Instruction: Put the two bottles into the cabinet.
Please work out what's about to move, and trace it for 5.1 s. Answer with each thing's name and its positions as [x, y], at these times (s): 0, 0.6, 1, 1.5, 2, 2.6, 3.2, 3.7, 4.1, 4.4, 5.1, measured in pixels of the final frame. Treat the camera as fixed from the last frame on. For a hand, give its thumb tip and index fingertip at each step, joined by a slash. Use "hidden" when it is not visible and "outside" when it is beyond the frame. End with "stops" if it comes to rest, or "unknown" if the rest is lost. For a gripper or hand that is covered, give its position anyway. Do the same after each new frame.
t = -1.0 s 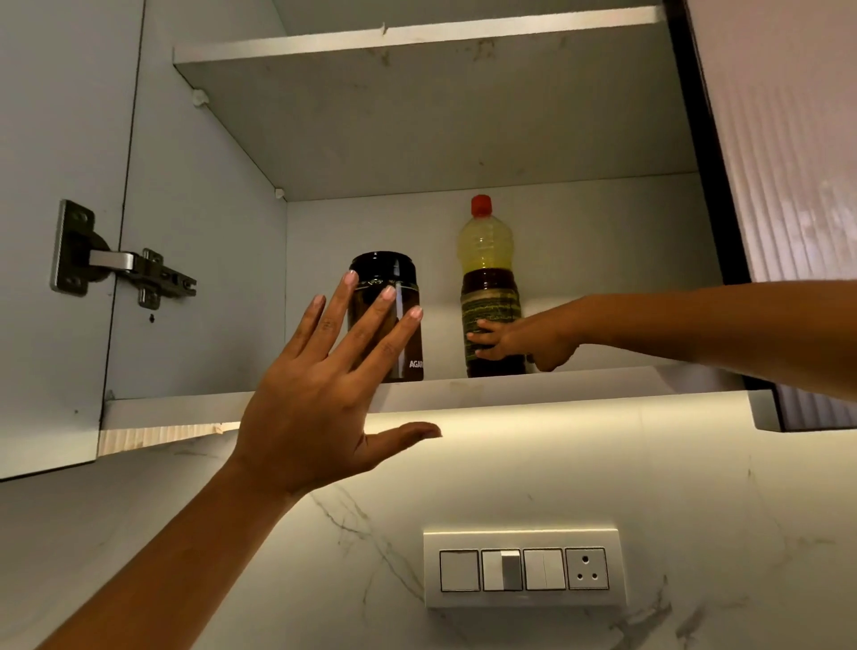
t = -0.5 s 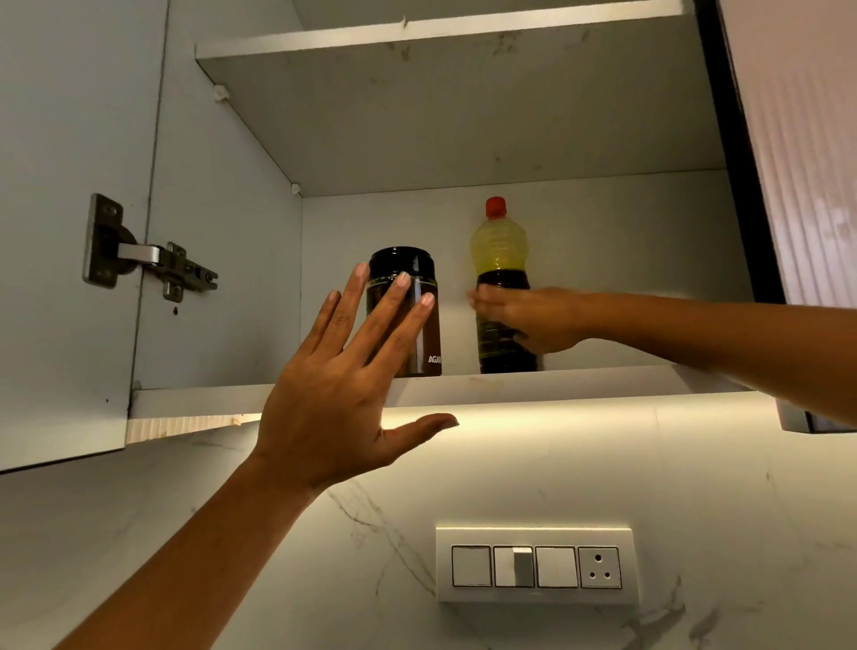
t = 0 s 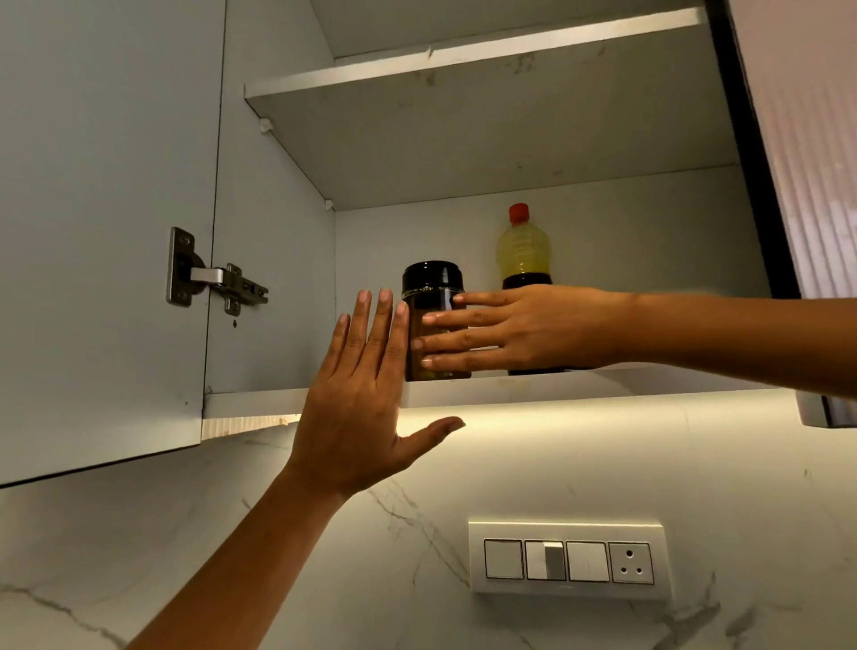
dark jar with black lid: [435, 322] [455, 344] [457, 347] [453, 340] [453, 340] [453, 340] hidden hidden hidden hidden hidden
brown ribbed cabinet door with white inner face: [104, 230] [104, 230] [104, 230] [104, 230] [104, 230] outside outside outside [426, 127] [405, 184] [404, 223]
left hand: [462, 409]/[400, 307] [459, 405]/[408, 308] [458, 407]/[410, 313] [449, 436]/[383, 326] unknown
right hand: [512, 341]/[430, 348] [513, 341]/[446, 357] [503, 344]/[449, 359] [515, 306]/[439, 281] [374, 387]/outside unknown

